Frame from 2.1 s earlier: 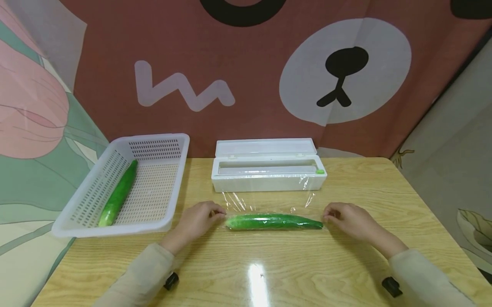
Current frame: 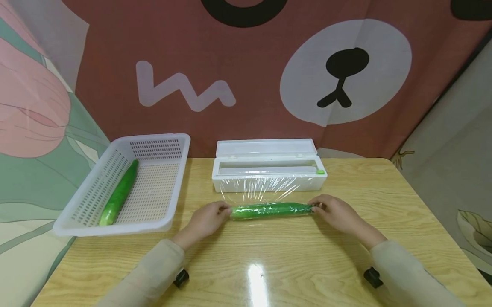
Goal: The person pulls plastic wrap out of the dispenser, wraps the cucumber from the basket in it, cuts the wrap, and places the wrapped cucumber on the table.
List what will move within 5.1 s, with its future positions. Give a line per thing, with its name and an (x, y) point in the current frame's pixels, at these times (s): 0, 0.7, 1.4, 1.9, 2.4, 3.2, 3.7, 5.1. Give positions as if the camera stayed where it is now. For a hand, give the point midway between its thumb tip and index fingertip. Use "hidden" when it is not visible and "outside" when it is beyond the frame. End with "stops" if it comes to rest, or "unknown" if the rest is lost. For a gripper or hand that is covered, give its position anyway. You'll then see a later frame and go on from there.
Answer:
clear plastic wrap sheet: (271, 196) (271, 197) (272, 195) (272, 195) (271, 194) (249, 196) stops
left hand: (233, 211) (235, 214) (233, 207) (233, 203) (234, 202) (230, 199) (244, 196) (306, 176)
right hand: (313, 207) (315, 210) (313, 203) (312, 198) (314, 198) (326, 181) (324, 173) (320, 175)

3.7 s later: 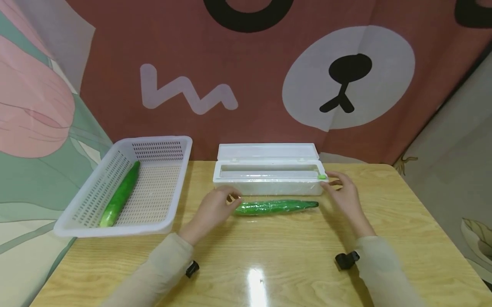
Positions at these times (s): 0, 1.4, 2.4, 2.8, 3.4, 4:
left hand: (245, 199) (307, 180) (328, 178) (327, 178) stops

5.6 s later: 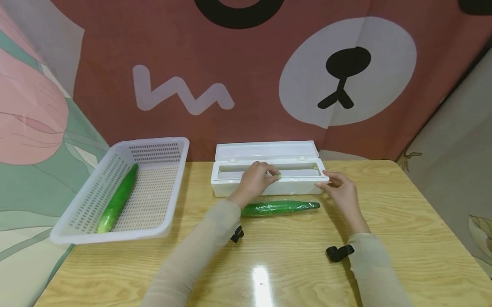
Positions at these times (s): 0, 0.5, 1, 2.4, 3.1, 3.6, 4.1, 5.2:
small green cutter slider: (277, 178) (274, 179) (271, 178) (239, 179) (229, 179) (224, 179) (220, 179) hidden
left hand: (282, 178) (279, 178) (276, 178) (243, 178) (233, 178) (225, 179) (222, 178) (226, 185)

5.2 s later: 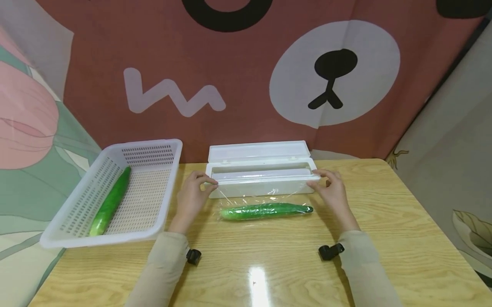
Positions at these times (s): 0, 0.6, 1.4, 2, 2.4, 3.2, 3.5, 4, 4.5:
clear plastic wrap sheet: (266, 199) (266, 201) (268, 212) (269, 218) (268, 219) (268, 219) (267, 219) stops
left hand: (219, 186) (218, 189) (217, 211) (219, 230) (219, 234) (217, 224) (229, 218) (232, 216) (232, 212)
right hand: (313, 177) (317, 188) (324, 207) (324, 218) (322, 224) (325, 217) (312, 213) (306, 216) (307, 211)

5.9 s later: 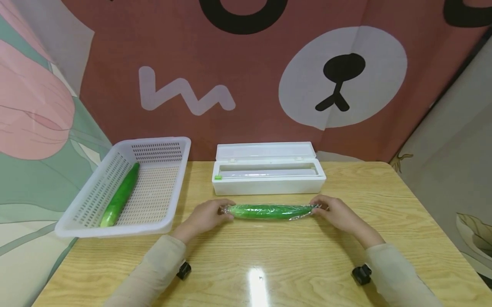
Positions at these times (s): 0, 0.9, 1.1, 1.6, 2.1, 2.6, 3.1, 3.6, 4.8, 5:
green cucumber: (273, 211) (275, 206) (278, 205) (291, 204) (307, 201) (328, 206) (348, 210) (374, 217) (385, 229) (384, 229)
clear plastic wrap sheet: (273, 212) (275, 206) (278, 206) (291, 205) (307, 202) (328, 206) (348, 210) (374, 217) (385, 228) (384, 228)
left hand: (237, 211) (234, 204) (237, 203) (250, 203) (266, 197) (288, 204) (306, 205) (329, 211) (341, 220) (337, 217)
right hand: (313, 208) (319, 203) (322, 202) (336, 201) (352, 199) (375, 204) (400, 212) (426, 219) (444, 234) (444, 233)

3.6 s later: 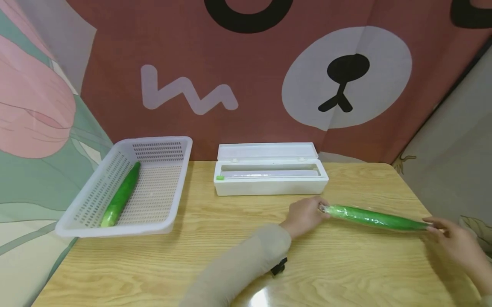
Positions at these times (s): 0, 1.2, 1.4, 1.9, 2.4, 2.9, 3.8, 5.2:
green cucumber: (377, 219) (388, 231) stops
clear plastic wrap sheet: (377, 219) (388, 230) stops
left hand: (332, 212) (343, 221) (340, 219) (322, 209) (301, 202) (270, 182) (231, 172) (229, 170)
right hand: (429, 221) (447, 237) (447, 235) (430, 217) (391, 202) (356, 187) (323, 175) (317, 167)

